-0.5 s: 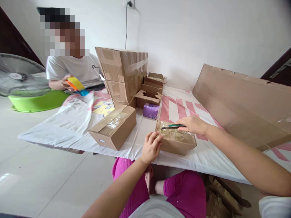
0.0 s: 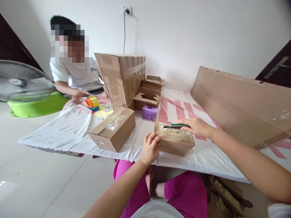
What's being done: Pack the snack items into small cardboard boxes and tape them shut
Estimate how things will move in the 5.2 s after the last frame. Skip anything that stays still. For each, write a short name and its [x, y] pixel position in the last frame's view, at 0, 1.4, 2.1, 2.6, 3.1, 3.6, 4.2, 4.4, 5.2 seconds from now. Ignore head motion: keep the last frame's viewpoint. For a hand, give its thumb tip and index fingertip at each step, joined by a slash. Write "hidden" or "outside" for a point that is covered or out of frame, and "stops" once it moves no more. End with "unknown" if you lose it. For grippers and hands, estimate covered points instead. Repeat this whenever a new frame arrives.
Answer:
green utility knife: [178, 126] hidden [206, 155] stops
left hand: [157, 143]/[161, 138] [157, 144]/[161, 138] [154, 149]/[153, 140] [152, 156]/[153, 145] [153, 156]/[153, 146] [159, 144]/[155, 130] [161, 135]/[159, 126] stops

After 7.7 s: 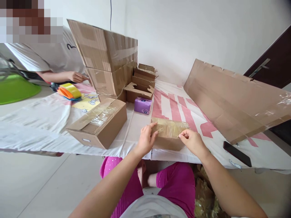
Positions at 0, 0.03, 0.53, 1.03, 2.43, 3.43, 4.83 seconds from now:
green utility knife: [206, 150] [206, 150] [206, 150] [206, 150] [206, 150] [198, 142] [178, 148]
right hand: [180, 136]/[181, 138] [180, 136]/[180, 138] [186, 133]/[179, 133] [180, 134]/[179, 137] [186, 137]/[184, 136] [197, 142]/[196, 138] [177, 151]/[174, 141]

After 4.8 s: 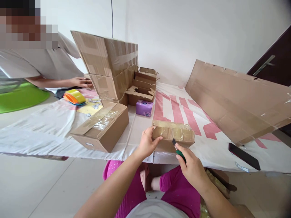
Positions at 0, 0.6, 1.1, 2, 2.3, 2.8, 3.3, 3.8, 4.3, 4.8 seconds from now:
green utility knife: [180, 152] [177, 148] [187, 138] [179, 126] [196, 119] [185, 152] [181, 148] [180, 144] [180, 142] [180, 141]
right hand: [179, 155]/[175, 145] [177, 150]/[174, 141] [187, 142]/[185, 132] [178, 130]/[177, 121] [191, 123]/[194, 117] [183, 154]/[183, 153] [180, 150]/[182, 149] [178, 146]/[180, 144] [174, 143]/[176, 143] [177, 142]/[179, 140]

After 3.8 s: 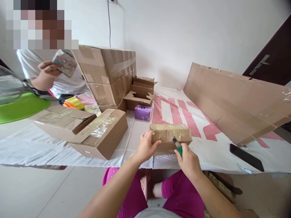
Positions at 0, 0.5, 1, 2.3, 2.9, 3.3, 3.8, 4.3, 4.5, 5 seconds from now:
small taped cardboard box: [170, 139] [169, 138] [168, 138] [166, 138] [169, 139] [171, 140] [171, 142] [174, 150] stops
green utility knife: [179, 148] [178, 146] [178, 144] [182, 131] [202, 141] [209, 157] [211, 165] [210, 151] [219, 157] [219, 157]
left hand: [158, 140]/[157, 134] [159, 140]/[157, 134] [158, 140]/[157, 134] [159, 140]/[157, 137] [159, 140]/[157, 135] [158, 147]/[162, 145] [158, 150]/[162, 149] [158, 159]/[164, 161] stops
right hand: [177, 149]/[179, 147] [173, 147]/[175, 146] [176, 146]/[178, 144] [178, 132]/[180, 128] [198, 139]/[198, 136] [215, 157]/[210, 154] [211, 165]/[208, 158] [204, 148]/[208, 146] [204, 143]/[204, 141] [177, 144]/[172, 138]

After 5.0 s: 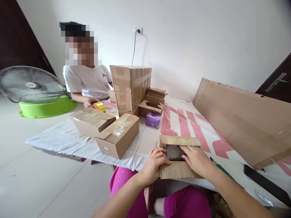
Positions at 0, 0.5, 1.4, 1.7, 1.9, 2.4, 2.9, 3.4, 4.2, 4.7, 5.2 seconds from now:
small taped cardboard box: [179, 157] [173, 153] [173, 149] [169, 147] [170, 149] [174, 150] [160, 126] [160, 127] [160, 127] [154, 126] [156, 120]
pastel wipes pack with white lid: [174, 152] [172, 148] [166, 140] [165, 131] [174, 132] [213, 154] [199, 159] [193, 160] [208, 113] [186, 138] [183, 139]
left hand: [165, 163]/[172, 165] [168, 166]/[173, 159] [158, 148]/[155, 145] [152, 145]/[149, 139] [155, 147]/[155, 140] [156, 150]/[152, 133] [148, 129]/[148, 123] [186, 160]/[181, 145] [200, 117]/[195, 103] [159, 138]/[152, 135] unknown
right hand: [184, 153]/[179, 146] [175, 156]/[169, 143] [165, 149]/[167, 141] [165, 142]/[171, 129] [174, 142]/[179, 127] [211, 157]/[217, 153] [200, 162]/[206, 155] [195, 168]/[199, 157] [202, 120]/[217, 108] [186, 142]/[192, 137] [184, 142]/[189, 136]

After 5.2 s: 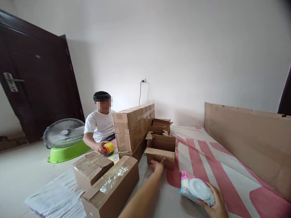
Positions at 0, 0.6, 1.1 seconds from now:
small taped cardboard box: [159, 159] [162, 150] [162, 150]
pastel wipes pack with white lid: [197, 189] [196, 189] [179, 190]
right hand: [201, 196]/[207, 183] [201, 197]/[206, 183] [187, 196]/[188, 181]

